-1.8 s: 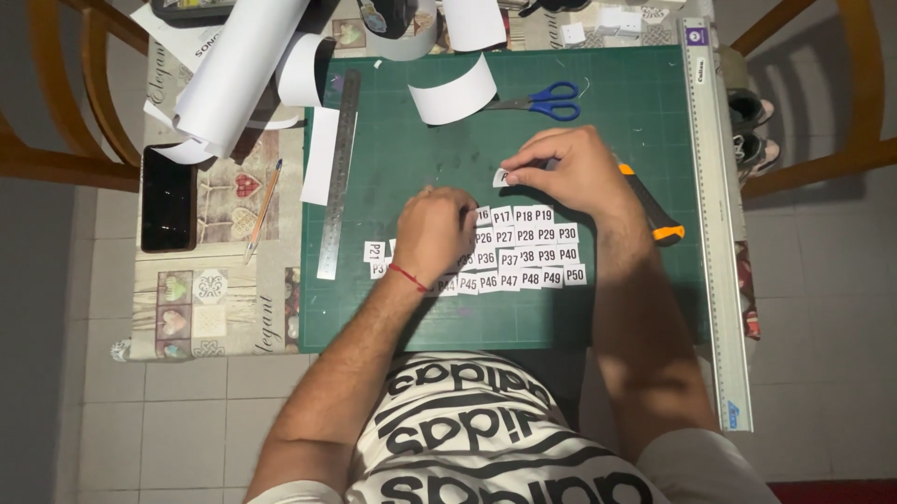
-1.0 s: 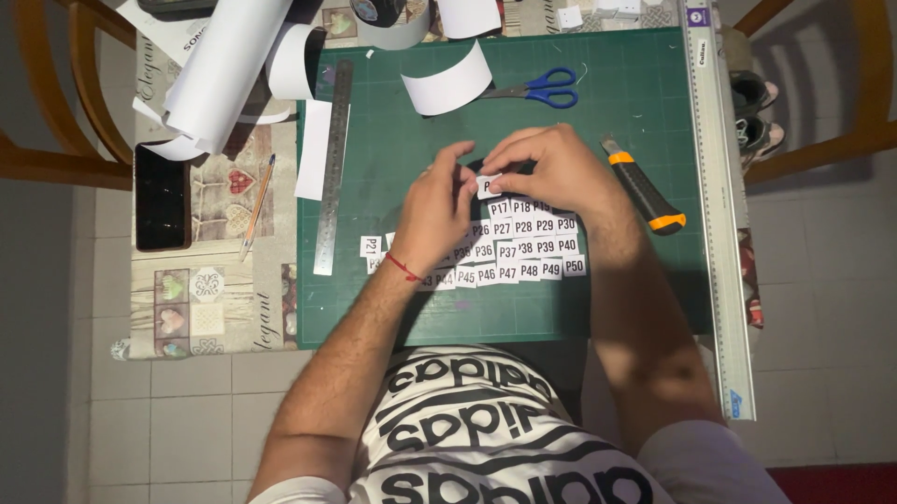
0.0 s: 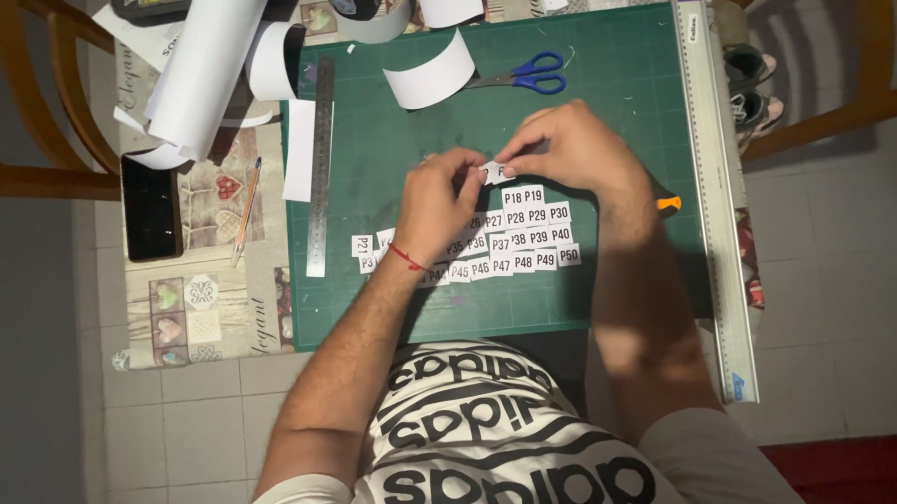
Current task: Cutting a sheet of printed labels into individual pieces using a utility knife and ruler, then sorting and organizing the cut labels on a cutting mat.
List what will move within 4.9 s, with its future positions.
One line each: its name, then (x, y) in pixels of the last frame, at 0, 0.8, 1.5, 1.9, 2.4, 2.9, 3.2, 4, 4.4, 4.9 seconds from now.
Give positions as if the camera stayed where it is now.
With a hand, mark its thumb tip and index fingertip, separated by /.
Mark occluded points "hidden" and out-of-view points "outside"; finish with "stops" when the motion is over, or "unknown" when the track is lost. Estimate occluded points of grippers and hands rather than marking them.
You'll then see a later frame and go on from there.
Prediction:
stack of small paper labels: (500, 172) (537, 143) (516, 162) (546, 146) (540, 163) (530, 167) (567, 140) (541, 153) (507, 144) (493, 143)
paper label P18: (513, 199) (512, 197) (512, 174) hidden hidden hidden hidden hidden hidden hidden
paper label P19: (534, 196) (534, 196) (534, 196) (534, 194) (510, 166) (519, 169) hidden hidden hidden hidden
paper label P20: hidden hidden hidden hidden hidden hidden (547, 151) (505, 146) (501, 144) hidden
left hand: (480, 173)/(485, 167) (494, 196)/(504, 196) (507, 166)/(504, 134) (535, 194)/(517, 190) (494, 162)/(501, 165) (523, 149)/(519, 127) (538, 149)/(537, 143) (498, 141)/(504, 138) (504, 151)/(501, 138) (483, 140)/(487, 122)
right hand: (502, 174)/(498, 160) (534, 145)/(538, 128) (516, 172)/(504, 147) (546, 148)/(545, 132) (541, 169)/(535, 149) (532, 171)/(530, 156) (566, 145)/(571, 130) (541, 158)/(542, 146) (514, 152)/(510, 128) (500, 157)/(499, 121)

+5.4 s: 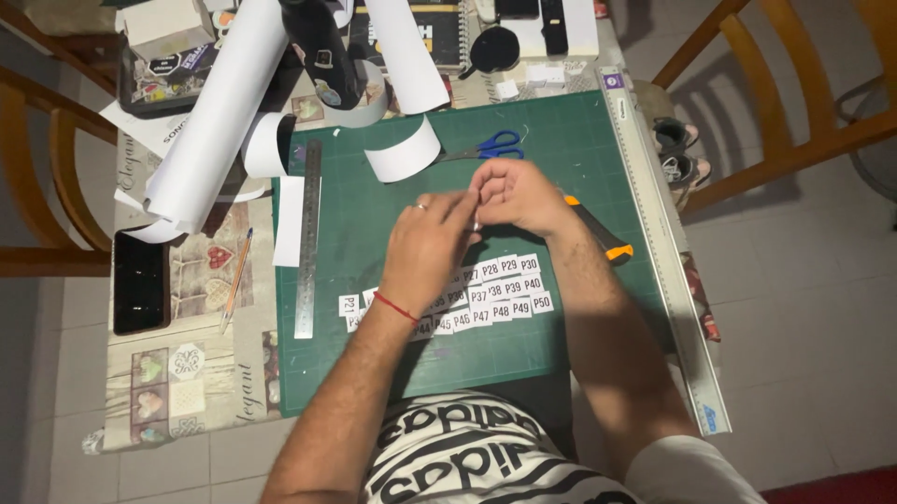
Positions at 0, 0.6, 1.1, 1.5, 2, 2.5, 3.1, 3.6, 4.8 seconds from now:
stack of small paper labels: (475, 224) (475, 221) (477, 227) (482, 230) (479, 234) (472, 237) (436, 259) (422, 261) (406, 280)
left hand: (478, 237)/(479, 194) (476, 234)/(482, 202) (480, 229)/(486, 201) (479, 225)/(488, 207) (483, 237)/(486, 207) (480, 253)/(477, 217) (427, 260)/(429, 262) (422, 274)/(410, 251) (345, 314)/(344, 307)
right hand: (475, 219)/(470, 190) (479, 230)/(483, 202) (475, 225)/(484, 197) (479, 229)/(489, 198) (474, 234)/(488, 194) (472, 243)/(487, 203) (446, 282)/(438, 245) (430, 268)/(422, 255) (415, 279)/(405, 272)

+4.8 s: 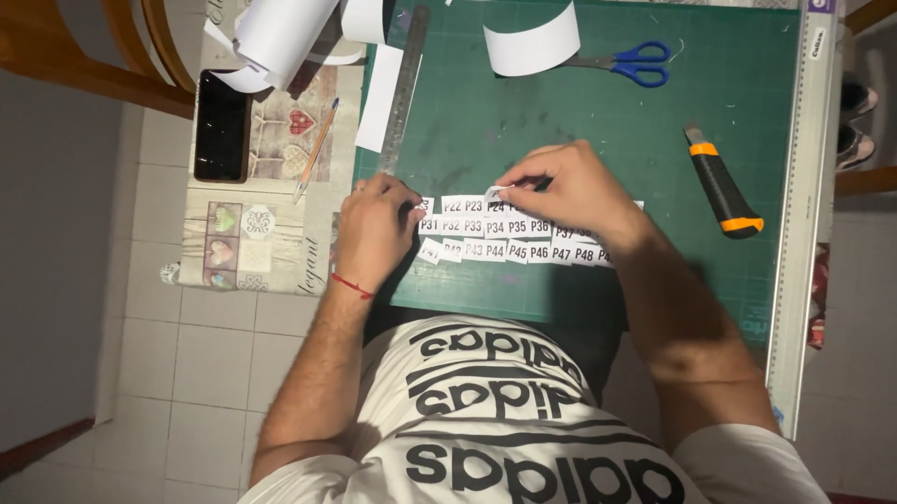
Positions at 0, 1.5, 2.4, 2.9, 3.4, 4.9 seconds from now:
stack of small paper labels: (498, 193) (479, 207) (496, 201) (489, 204) (505, 187) (560, 155)
paper label P21: (425, 206) (469, 207) hidden hidden hidden hidden
paper label P22: (451, 206) hidden (451, 194) (478, 205) hidden hidden
paper label P24: (496, 207) (496, 207) (496, 207) (496, 207) (496, 207) (508, 172)
left hand: (417, 214)/(418, 206) (468, 208)/(467, 198) (442, 200)/(440, 196) (471, 204)/(475, 169) (466, 211)/(467, 201) (503, 167)/(508, 149)
right hand: (508, 195)/(499, 184) (487, 211)/(483, 190) (500, 201)/(494, 190) (494, 205)/(487, 183) (513, 188)/(508, 176) (561, 157)/(568, 141)

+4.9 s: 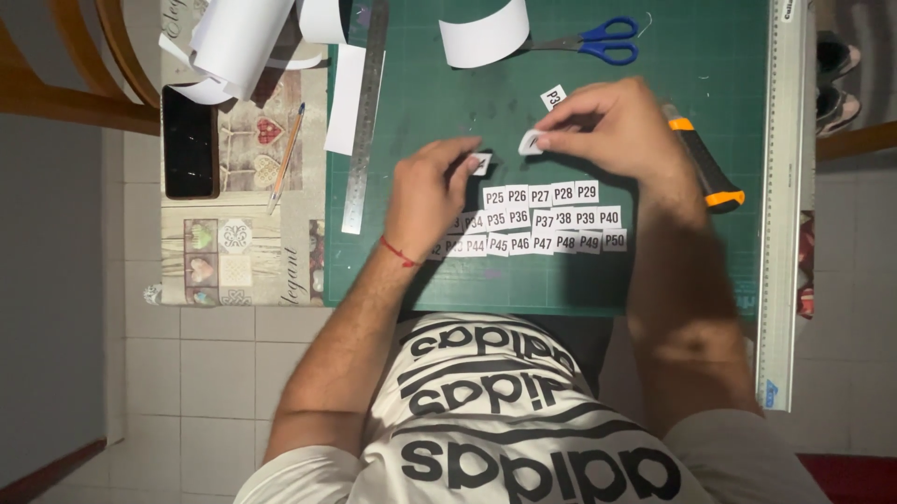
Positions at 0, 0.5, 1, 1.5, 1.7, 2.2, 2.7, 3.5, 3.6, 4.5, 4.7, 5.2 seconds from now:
stack of small paper labels: (531, 143) (522, 152) (520, 152) (578, 111) (557, 149) (549, 163) (551, 169) (553, 174) (552, 169) (570, 167) (569, 171) (562, 170)
paper label P24: (481, 164) (497, 145) (512, 152) hidden hidden hidden hidden hidden hidden hidden hidden hidden
paper label P25: (495, 199) (495, 199) (495, 199) (492, 194) (497, 175) (532, 165) hidden hidden hidden hidden hidden hidden
paper label P26: (517, 196) (517, 196) (517, 196) (517, 196) (517, 196) (517, 196) (517, 196) (534, 173) (537, 170) hidden hidden hidden
paper label P27: (540, 196) (540, 196) (540, 196) (540, 196) (540, 196) (540, 196) (540, 196) (540, 196) (540, 196) (541, 180) (543, 169) (553, 169)
left hand: (475, 159)/(479, 141) (494, 142)/(489, 142) (503, 153)/(499, 141) (486, 192)/(485, 194) (478, 175)/(489, 171) (519, 164)/(523, 134) (522, 170)/(527, 150) (523, 167)/(528, 147) (527, 165)/(533, 138) (530, 189)/(528, 184) (528, 175)/(534, 165) (552, 165)/(554, 131)
right hand: (533, 144)/(538, 128) (525, 153)/(527, 137) (521, 153)/(520, 138) (582, 115)/(587, 91) (560, 151)/(559, 134) (553, 166)/(551, 146) (558, 173)/(554, 154) (556, 178)/(552, 159) (554, 177)/(553, 155) (578, 172)/(575, 152) (573, 177)/(569, 157) (569, 178)/(562, 154)

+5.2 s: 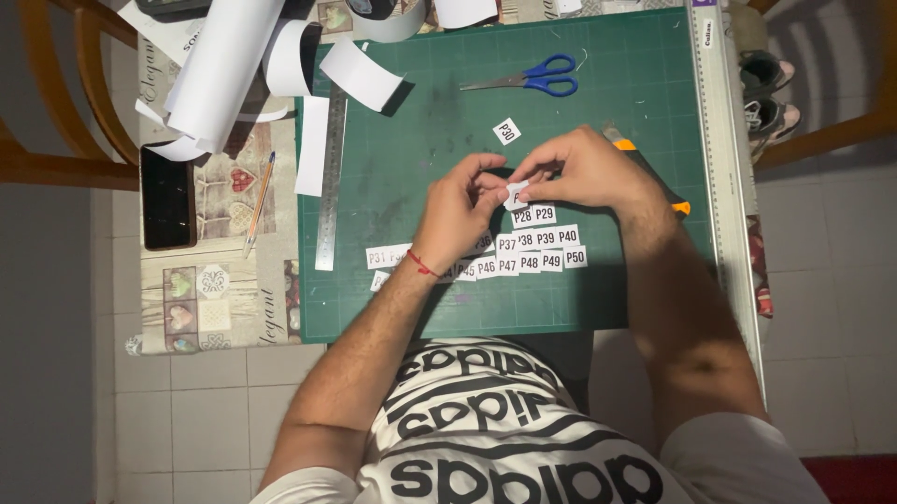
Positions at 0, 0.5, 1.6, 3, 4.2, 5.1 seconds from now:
stack of small paper labels: (516, 196) (532, 185) (553, 179) (550, 176) (543, 158) (516, 147)
paper label P30: (506, 132) (506, 132) (506, 132) (508, 127) (532, 149) hidden
left hand: (506, 192)/(505, 161) (517, 223)/(517, 209) (540, 195)/(532, 160) (496, 127)/(500, 117) (525, 151)/(536, 137) (510, 150)/(504, 127)
right hand: (522, 203)/(514, 181) (538, 190)/(531, 170) (559, 184)/(555, 166) (554, 185)/(550, 161) (549, 165)/(547, 146) (525, 163)/(528, 142)

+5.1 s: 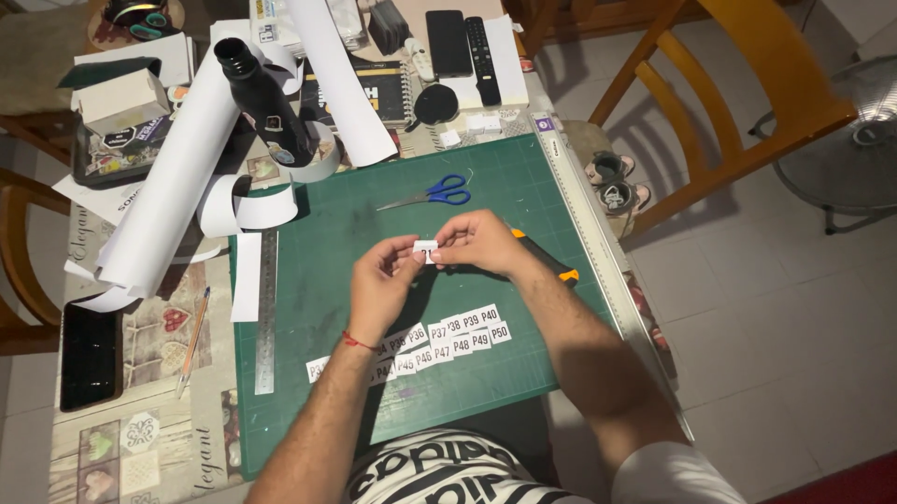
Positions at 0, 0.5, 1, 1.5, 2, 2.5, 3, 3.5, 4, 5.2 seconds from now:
stack of small paper labels: (426, 252) (436, 258) (438, 272) (440, 277) (437, 275) (434, 272) (431, 270) (427, 284) (408, 283) (404, 295)
left hand: (421, 255)/(414, 238) (439, 278)/(436, 242) (435, 272)/(439, 249) (432, 280)/(440, 251) (435, 280)/(442, 254) (435, 279)/(445, 259) (428, 281)/(397, 248) (428, 290)/(406, 253) (412, 289)/(380, 258) (314, 366)/(316, 361)
right hand: (436, 263)/(435, 247) (434, 262)/(443, 251) (425, 266)/(437, 256) (427, 272)/(434, 257) (433, 278)/(442, 254) (438, 282)/(444, 256) (439, 272)/(450, 248) (437, 289)/(438, 265) (411, 289)/(409, 271) (408, 295)/(405, 283)

